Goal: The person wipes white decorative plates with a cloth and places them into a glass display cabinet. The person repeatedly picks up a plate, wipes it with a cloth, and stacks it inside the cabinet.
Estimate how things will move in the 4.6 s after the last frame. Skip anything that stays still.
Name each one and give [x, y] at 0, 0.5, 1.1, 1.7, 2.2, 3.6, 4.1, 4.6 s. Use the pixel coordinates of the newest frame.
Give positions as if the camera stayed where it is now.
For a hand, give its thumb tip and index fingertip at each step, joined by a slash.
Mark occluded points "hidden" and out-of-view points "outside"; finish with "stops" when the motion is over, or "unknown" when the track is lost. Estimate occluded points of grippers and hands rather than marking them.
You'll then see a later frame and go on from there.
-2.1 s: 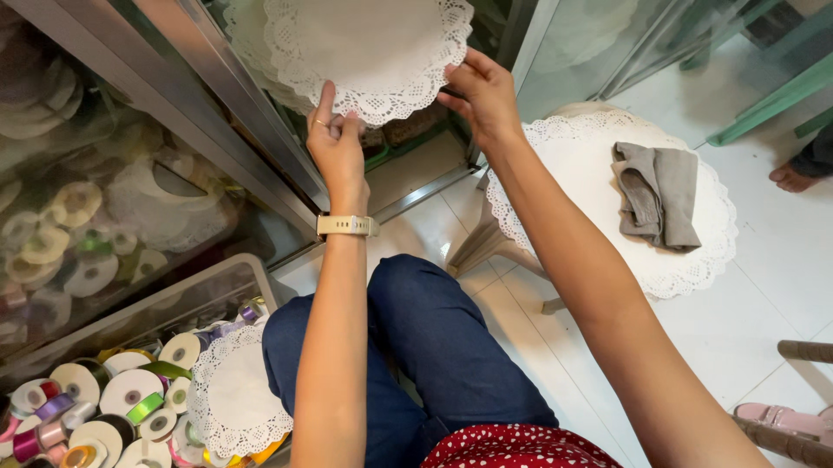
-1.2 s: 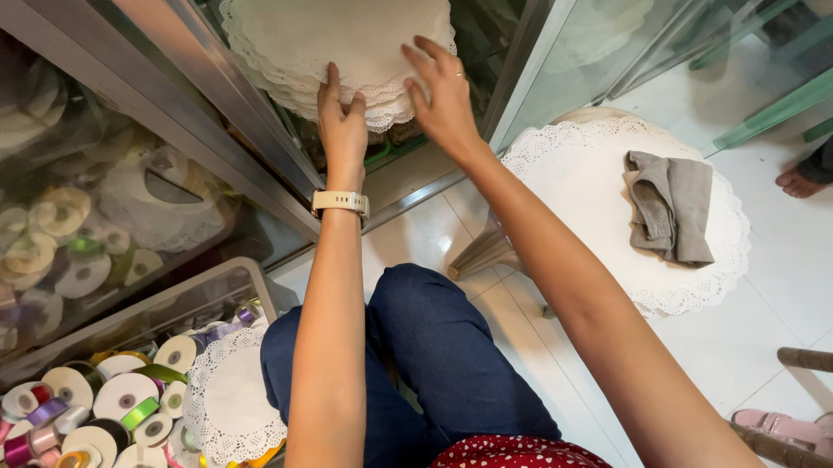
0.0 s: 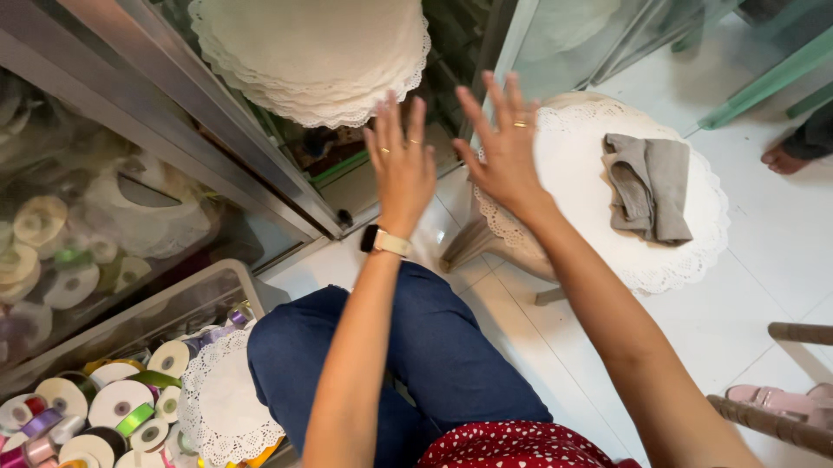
gray folded cloth: [648, 187] [648, 187] [648, 187] [648, 187] [611, 166] [548, 208] [599, 150] [703, 121]
white lace paper doily: [590, 192] [590, 192] [582, 196] [531, 184] [524, 192] [591, 186] [580, 187] [578, 183]
left hand: [428, 145]/[417, 98] [496, 194]/[474, 168] [481, 194]/[458, 168] [456, 195]/[451, 166] [445, 198]/[438, 165] [560, 268]/[567, 263] [554, 268]/[563, 262] [534, 257]/[568, 255]
right hand: [454, 139]/[459, 90] [671, 181]/[710, 157] [713, 212]/[718, 191] [665, 198]/[690, 173] [601, 200]/[606, 162] [573, 239]/[547, 212] [591, 189]/[592, 156] [703, 149]/[717, 122]

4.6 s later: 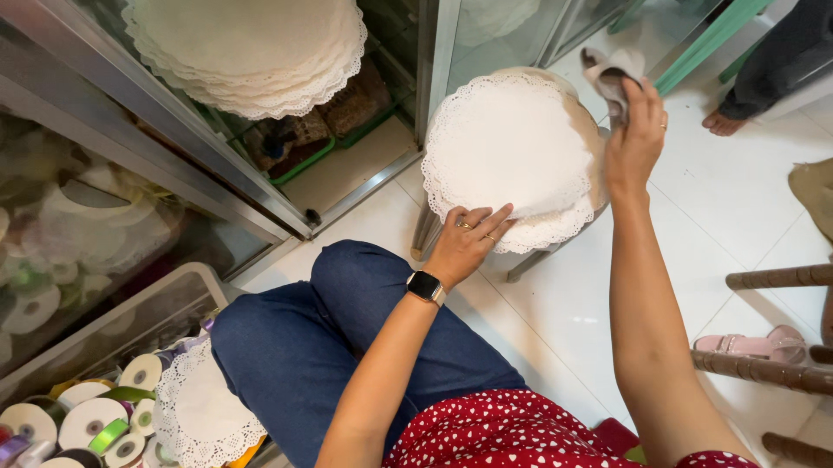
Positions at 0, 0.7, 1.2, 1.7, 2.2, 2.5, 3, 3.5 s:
gray folded cloth: [612, 78] [648, 73] [462, 152] [524, 127] [532, 128] [539, 124] [549, 116] [549, 116]
white lace paper doily: [508, 146] [504, 104] [514, 160] [506, 159] [417, 146] [504, 117] [489, 166] [500, 142]
left hand: [483, 225]/[513, 218] [466, 191]/[436, 160] [459, 206]/[436, 179] [454, 215]/[434, 181] [419, 175]/[415, 136] [523, 210]/[534, 214] [475, 234]/[484, 231] [465, 219]/[469, 218]
right hand: [620, 106]/[626, 79] [643, 139]/[660, 100] [491, 182]/[473, 177] [546, 163]/[524, 136] [520, 159]/[525, 135] [650, 131]/[581, 101] [555, 174]/[577, 150] [572, 150]/[576, 150]

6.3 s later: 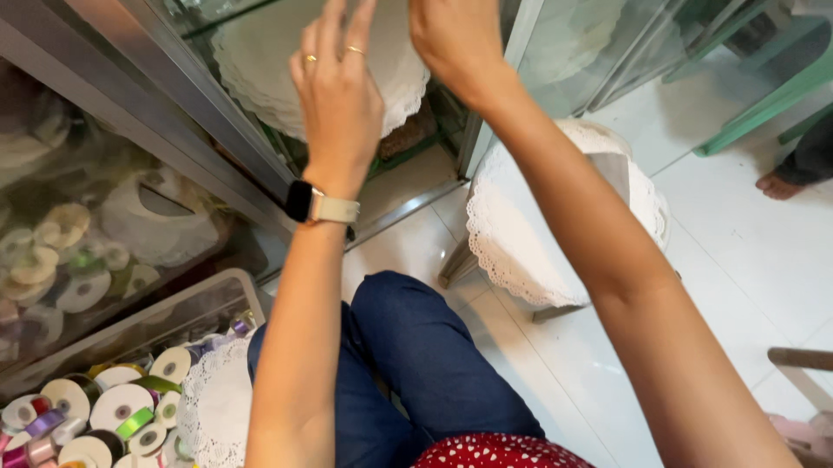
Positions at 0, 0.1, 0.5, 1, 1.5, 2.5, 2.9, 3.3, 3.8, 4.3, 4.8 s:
gray folded cloth: [607, 175] [607, 175] [578, 188] [586, 182] [585, 181] [559, 187] [507, 213] [600, 159] [662, 169] [663, 174] [554, 195]
white lace paper doily: [553, 214] [553, 214] [553, 214] [553, 214] [553, 214] [562, 212] [566, 210] [560, 208] [568, 208] stops
left hand: [347, 71]/outside [388, 105]/[410, 46] [495, 220]/[508, 202] [496, 248]/[506, 235] [495, 244]/[498, 232] [501, 234]/[497, 245] [501, 238]/[502, 244] [494, 234]/[493, 246] [507, 220]/[511, 232] [505, 195]/[506, 200] [503, 233]/[488, 243]

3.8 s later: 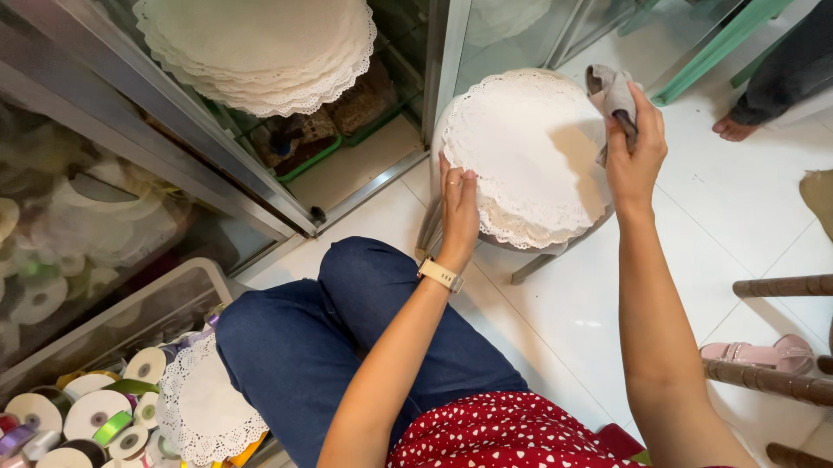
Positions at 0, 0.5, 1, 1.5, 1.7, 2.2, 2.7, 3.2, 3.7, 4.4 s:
gray folded cloth: [612, 101] [614, 109] [507, 138] [551, 124] [591, 111] [610, 114] [615, 67] [577, 110] stops
white lace paper doily: [525, 152] [527, 146] [528, 154] [530, 152] [525, 144] [518, 141] [513, 152] [512, 153] [519, 116] [538, 177]
left hand: [467, 172]/[473, 185] [463, 148]/[465, 154] [466, 188]/[453, 201] [466, 182]/[462, 190] [470, 171]/[463, 180] [457, 172]/[454, 179] [452, 183]/[455, 183] [448, 187]/[452, 173] [473, 189]/[459, 154] [443, 188]/[446, 171]
right hand: [617, 121]/[629, 85] [610, 126]/[630, 95] [526, 170]/[515, 138] [563, 154]/[561, 116] [593, 139]/[606, 97] [604, 129]/[629, 94] [607, 99]/[621, 58] [504, 165]/[527, 110] [541, 149]/[534, 145] [592, 156]/[598, 139]

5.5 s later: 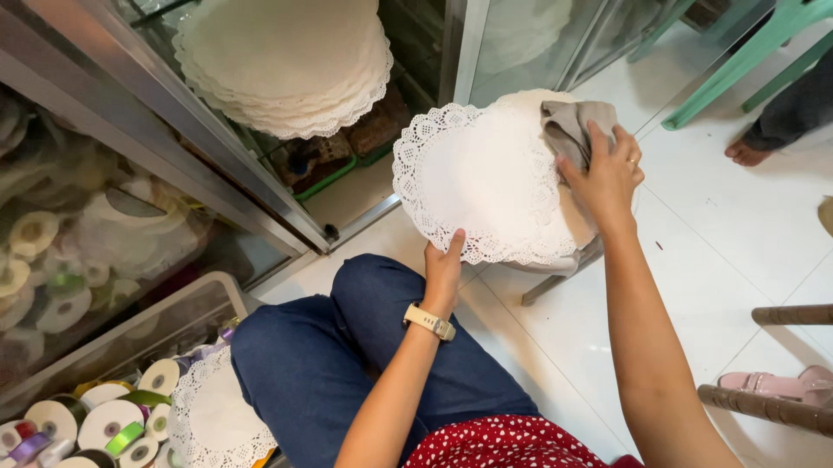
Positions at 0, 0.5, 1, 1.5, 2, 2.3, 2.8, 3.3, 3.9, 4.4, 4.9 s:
gray folded cloth: [577, 133] [610, 95] [518, 161] [649, 107] [773, 104] [760, 110] [500, 172] [594, 118] [676, 94] hidden hidden
white lace paper doily: [482, 183] [476, 159] [497, 170] [480, 158] [533, 99] [538, 151] [539, 173] [531, 177] [569, 202] [506, 140] [494, 135]
left hand: [461, 225]/[455, 219] [474, 212]/[468, 208] [493, 225]/[486, 219] [482, 207]/[472, 185] [498, 183]/[522, 172] [483, 224]/[523, 207] [506, 246]/[527, 224] [495, 250]/[526, 226] [476, 232]/[503, 187] [440, 208]/[440, 193] [439, 207]/[440, 198]
right hand: [560, 159]/[587, 125] [610, 139]/[625, 111] [538, 192]/[525, 171] [650, 136]/[675, 107] [755, 144]/[822, 130] [737, 154]/[789, 132] [528, 197]/[514, 178] [620, 141]/[601, 115] [680, 97]/[709, 67] [594, 156]/[594, 135] [578, 165]/[570, 164]

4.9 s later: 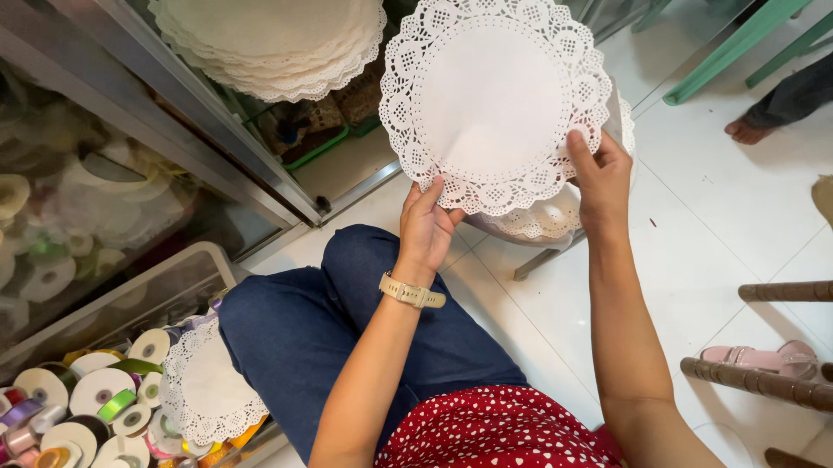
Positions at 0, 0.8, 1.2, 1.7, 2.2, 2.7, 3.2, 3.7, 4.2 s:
gray folded cloth: hidden [589, 123] [589, 123] [589, 123] [589, 123] [589, 123] [589, 123] [570, 103] [618, 47]
white lace paper doily: [495, 101] [465, 87] [378, 40] [321, 9] outside outside stops
white lace paper doily: [540, 218] [540, 218] [540, 218] [540, 218] [540, 218] [540, 218] [540, 218] [532, 144] [539, 130]
left hand: [435, 178]/[437, 168] [386, 166]/[374, 155] [332, 130]/[322, 120] [320, 103]/[320, 106] [281, 62]/[272, 76] [299, 65]/[298, 66] [439, 145]/[438, 132] [462, 182]/[442, 156] [488, 163]/[473, 136]
right hand: [581, 136]/[572, 135] [552, 119]/[551, 120] [466, 55]/[467, 54] [405, 31]/[407, 32] [344, 18]/outside [347, 52]/[351, 29] [516, 88]/[521, 63] [564, 129]/[569, 96] [625, 82]/[640, 50]

